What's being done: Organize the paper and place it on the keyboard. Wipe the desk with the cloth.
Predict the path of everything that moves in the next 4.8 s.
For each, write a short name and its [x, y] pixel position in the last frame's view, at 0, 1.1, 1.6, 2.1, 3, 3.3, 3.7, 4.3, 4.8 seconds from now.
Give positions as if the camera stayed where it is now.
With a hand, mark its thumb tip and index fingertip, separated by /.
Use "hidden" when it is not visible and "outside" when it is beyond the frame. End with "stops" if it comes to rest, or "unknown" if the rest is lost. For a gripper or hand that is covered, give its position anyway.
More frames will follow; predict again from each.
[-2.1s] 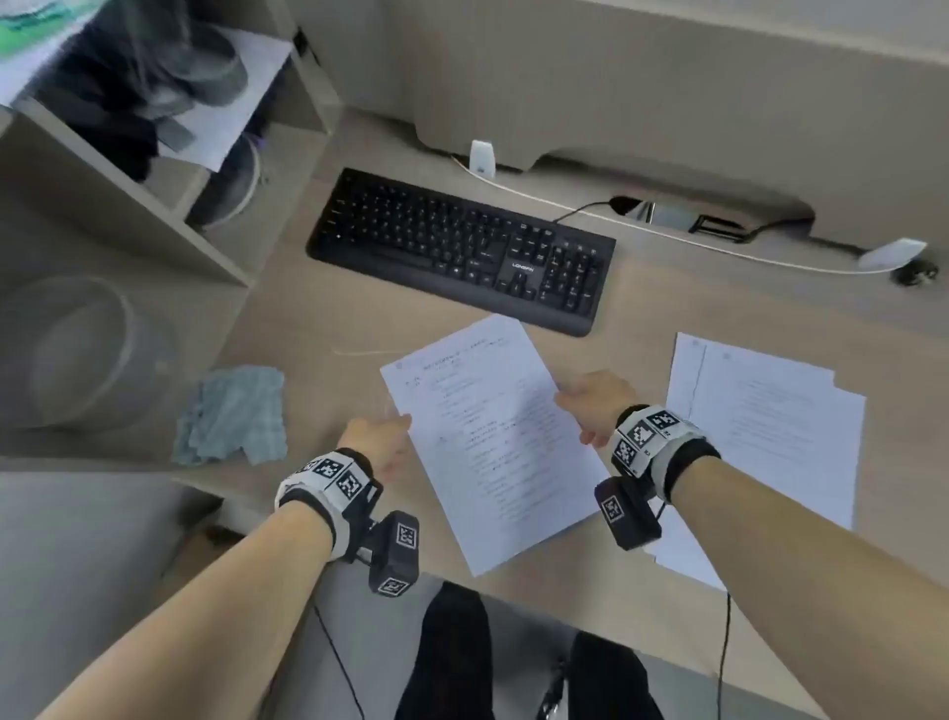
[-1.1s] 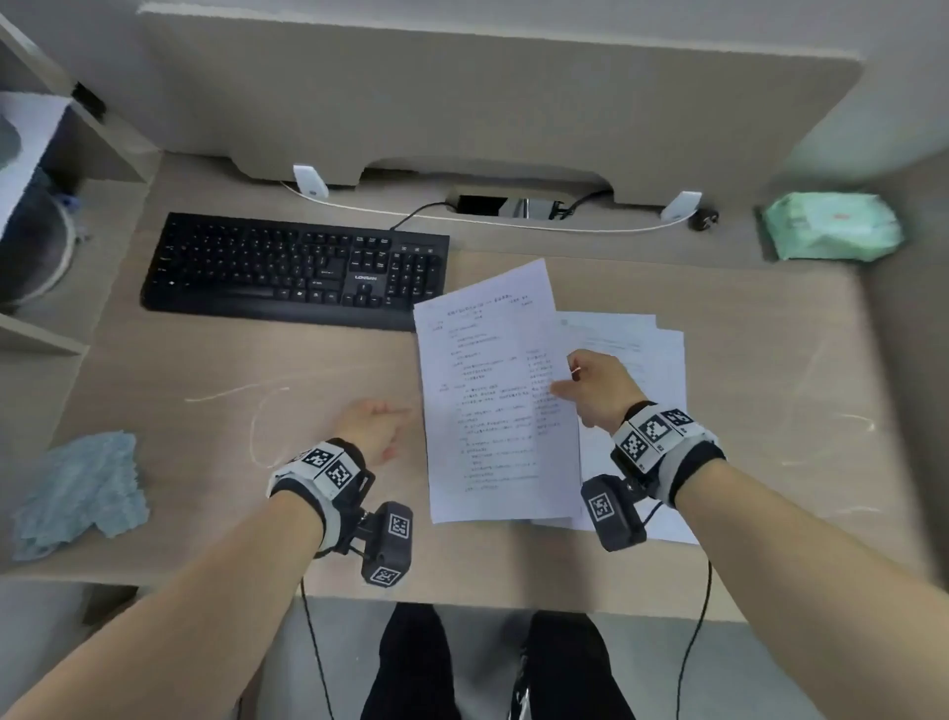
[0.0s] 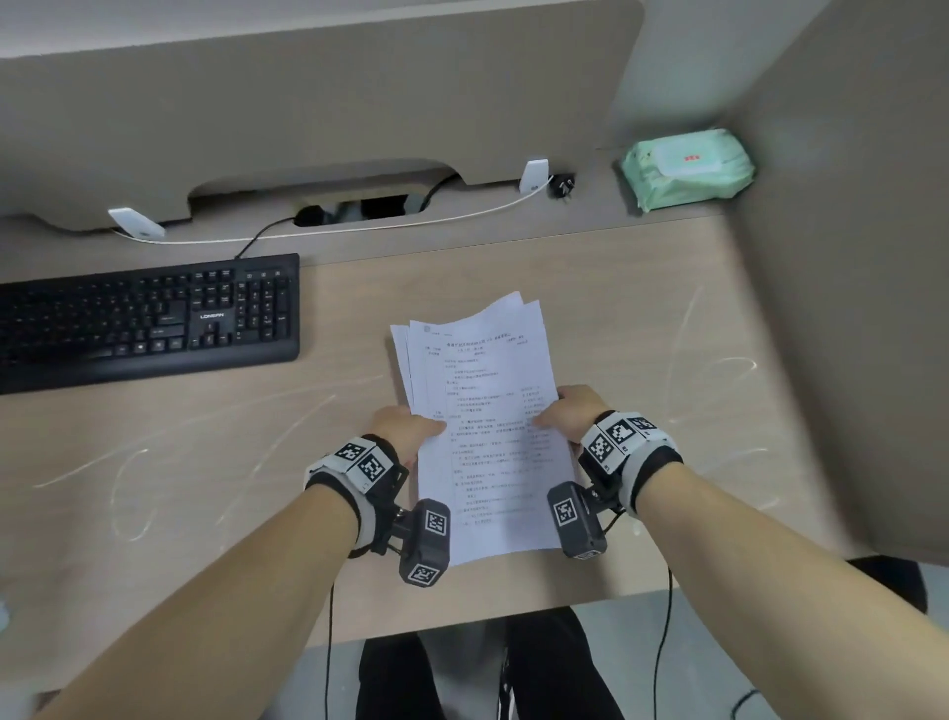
stack of white printed papers: [486, 428] [455, 296] [393, 289] [299, 284] [151, 317] stops
light blue cloth: outside outside outside outside outside [26, 575] [58, 553] [132, 523] [120, 482]
left hand: [442, 426]/[438, 425] [384, 341]/[391, 327] [358, 333]/[351, 330] [302, 332]/[322, 352] [97, 425]/[120, 419] outside outside outside outside
right hand: [543, 423]/[539, 420] [529, 325]/[520, 305] [536, 310]/[541, 302] [527, 341]/[522, 343] [240, 385]/[230, 395] [51, 480]/[39, 488] outside [22, 622]/outside [5, 582]/outside

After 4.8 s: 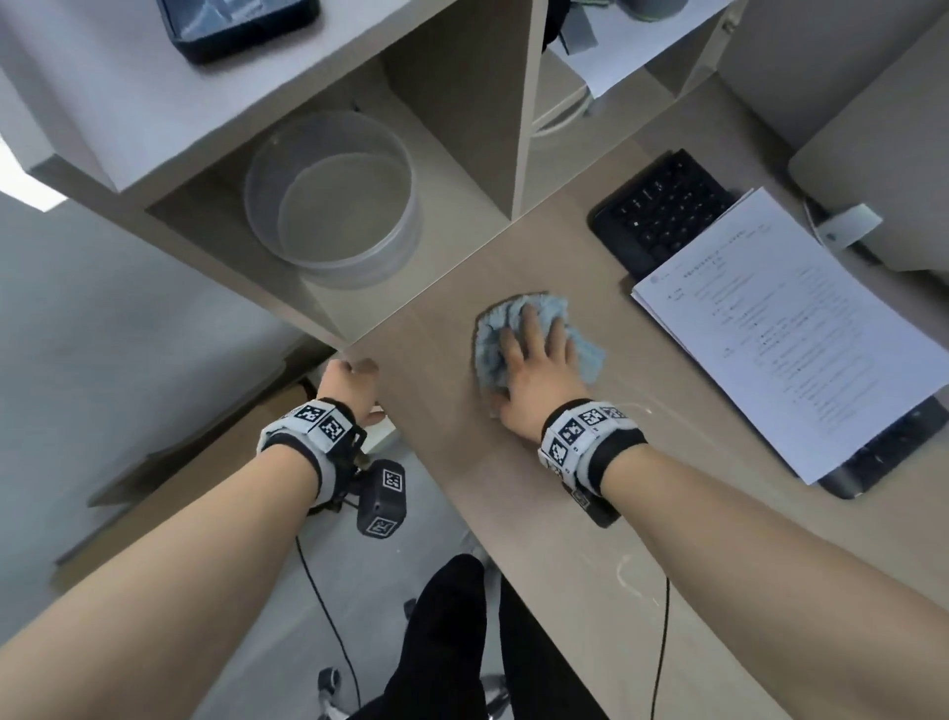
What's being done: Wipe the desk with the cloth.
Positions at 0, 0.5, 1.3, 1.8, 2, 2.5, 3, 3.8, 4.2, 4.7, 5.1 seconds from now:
light blue cloth: [532, 344] [530, 288] [431, 364] [436, 344] [517, 375] [582, 422] [628, 383] [577, 347] [568, 392] [600, 441] [670, 502]
left hand: [374, 364]/[376, 369] [357, 366]/[362, 369] [353, 367]/[362, 370] [355, 366]/[365, 374] [359, 372]/[351, 380] [452, 374]/[448, 334] [435, 370]/[447, 324] [430, 366]/[452, 327] [432, 371]/[449, 330] [461, 424]/[479, 379] [448, 431]/[495, 393]
right hand: [493, 390]/[510, 327] [508, 330]/[500, 272] [426, 419]/[393, 363] [425, 397]/[395, 349] [509, 429]/[483, 372] [573, 477]/[570, 411] [603, 419]/[622, 363] [574, 387]/[555, 329] [565, 437]/[562, 369] [599, 503]/[604, 439] [646, 567]/[675, 503]

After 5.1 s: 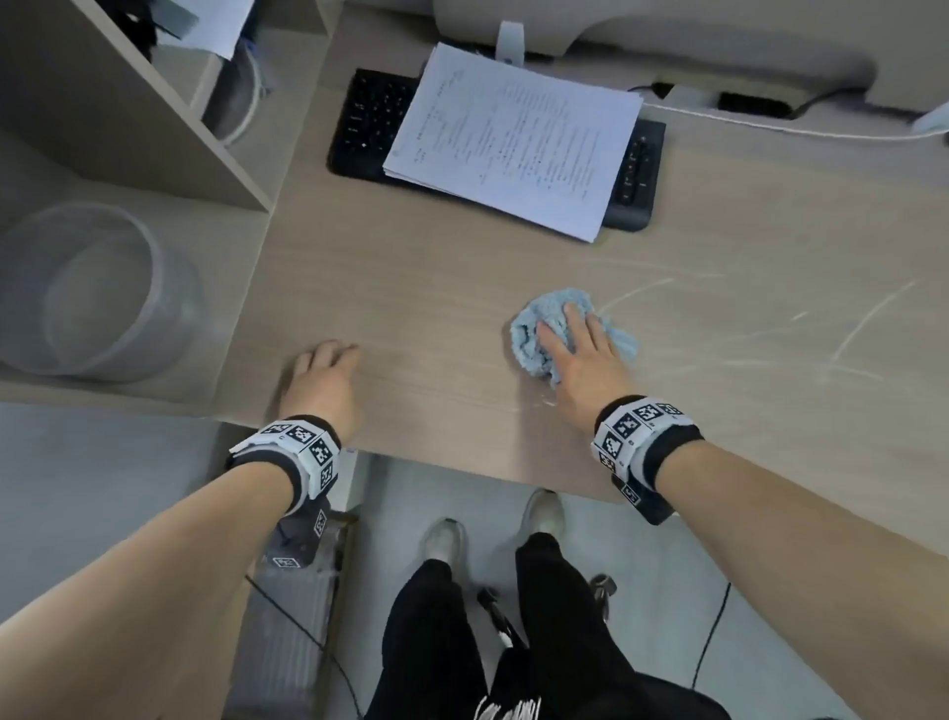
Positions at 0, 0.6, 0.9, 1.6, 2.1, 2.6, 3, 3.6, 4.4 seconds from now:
light blue cloth: [565, 334] [500, 399] [382, 416] [349, 240] [328, 335] [309, 400] [405, 437] [575, 427] [639, 293]
left hand: [339, 403]/[357, 347] [284, 419]/[309, 371] [280, 433]/[297, 384] [229, 430]/[248, 387] [213, 442]/[237, 397] [209, 448]/[230, 405] [304, 415]/[311, 380] [442, 401]/[458, 361] [487, 328]/[483, 298]
right hand: [560, 380]/[543, 319] [510, 438]/[475, 380] [408, 458]/[357, 414] [367, 270]/[346, 231] [358, 353]/[323, 327] [344, 417]/[299, 400] [429, 468]/[384, 432] [576, 472]/[562, 407] [633, 332]/[614, 278]

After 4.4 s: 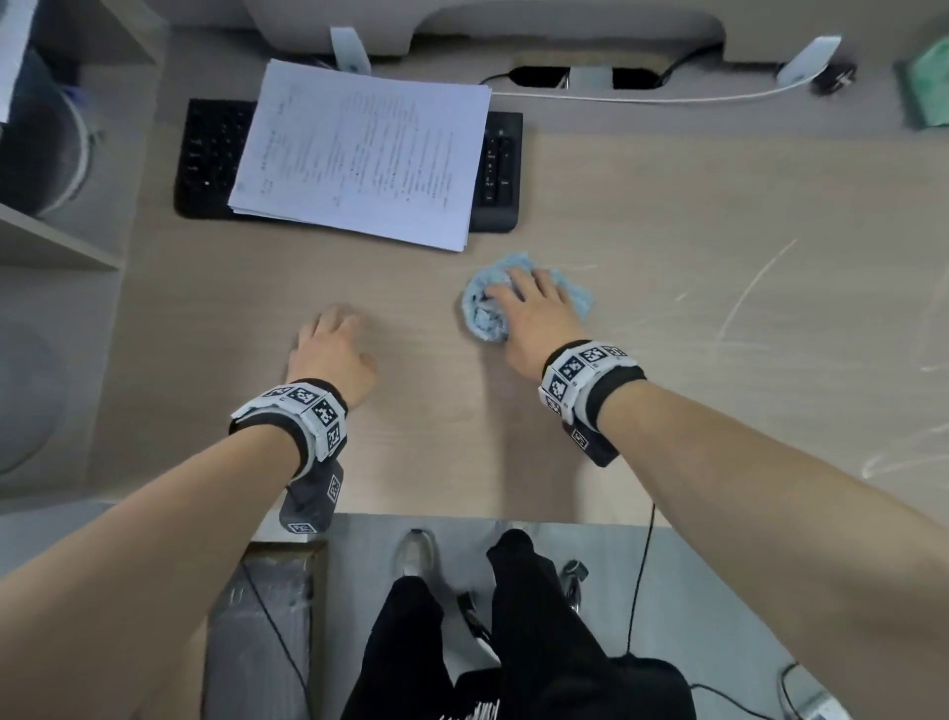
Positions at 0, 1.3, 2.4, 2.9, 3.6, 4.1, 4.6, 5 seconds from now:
light blue cloth: [516, 298] [462, 391] [469, 463] [609, 484] [759, 362] [613, 369] [593, 390] [747, 360]
left hand: [360, 360]/[358, 327] [357, 354]/[358, 323] [392, 395]/[423, 360] [412, 389]/[432, 357] [552, 337]/[564, 304] [553, 305]/[564, 297] [527, 293]/[542, 278] [529, 285]/[542, 274]
right hand: [516, 340]/[490, 287] [457, 449]/[440, 375] [460, 517]/[445, 445] [603, 533]/[592, 459] [752, 405]/[743, 339] [626, 413]/[590, 362] [595, 449]/[571, 380] [722, 402]/[745, 335]

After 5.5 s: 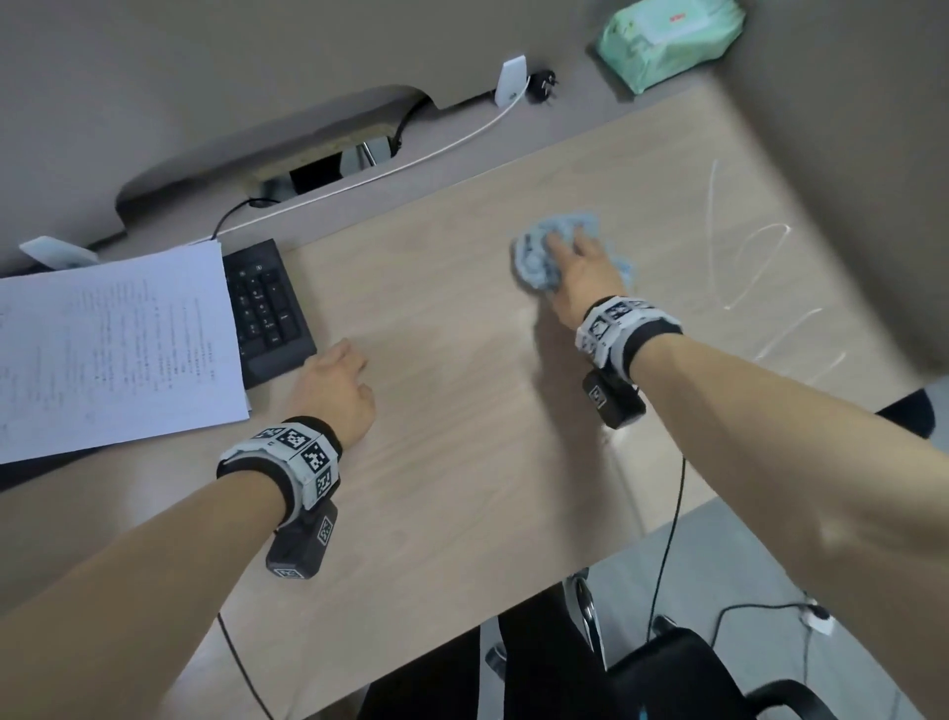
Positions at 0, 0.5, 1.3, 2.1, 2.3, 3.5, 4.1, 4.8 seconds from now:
light blue cloth: [564, 254] [530, 280] [669, 246] [746, 185] [689, 182] [783, 266] [756, 159] [861, 329]
left hand: [360, 385]/[362, 364] [349, 382]/[362, 360] [499, 308]/[492, 273] [531, 268]/[528, 238] [538, 271]/[530, 242] [618, 266]/[612, 237] stops
right hand: [554, 290]/[548, 235] [533, 321]/[510, 259] [671, 286]/[656, 226] [722, 226]/[736, 169] [681, 227]/[676, 160] [762, 304]/[780, 249] [732, 202]/[745, 146] [819, 356]/[857, 308]

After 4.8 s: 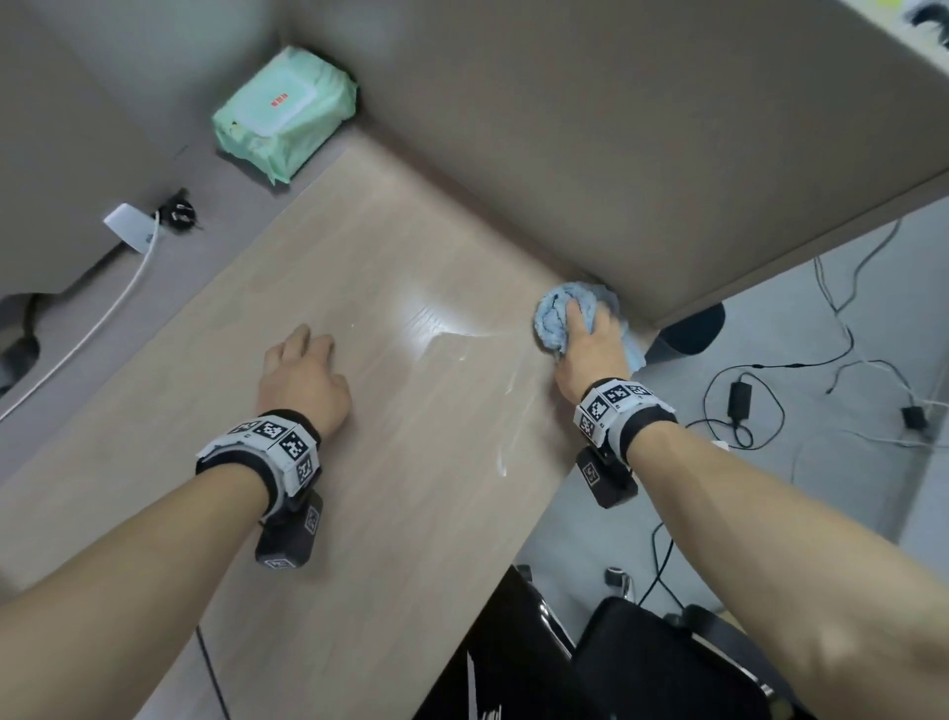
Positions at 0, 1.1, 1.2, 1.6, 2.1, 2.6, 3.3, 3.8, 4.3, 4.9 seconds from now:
light blue cloth: [583, 321] [493, 331] [466, 339] [498, 407] [475, 487] [593, 337] [551, 419] [492, 488] [466, 569] [508, 417]
left hand: [333, 378]/[327, 342] [323, 420]/[333, 366] [317, 441]/[325, 393] [323, 473]/[321, 414] [342, 480]/[340, 433] [409, 437]/[408, 392] [364, 489]/[368, 443] [310, 547]/[320, 506] [310, 550]/[319, 503] [306, 522]/[319, 497]
right hand: [563, 359]/[573, 303] [497, 367]/[469, 314] [468, 383]/[440, 325] [500, 447]/[477, 394] [485, 527]/[454, 473] [587, 369]/[578, 321] [544, 458]/[533, 401] [494, 524]/[469, 469] [497, 609]/[440, 567] [496, 456]/[488, 401]

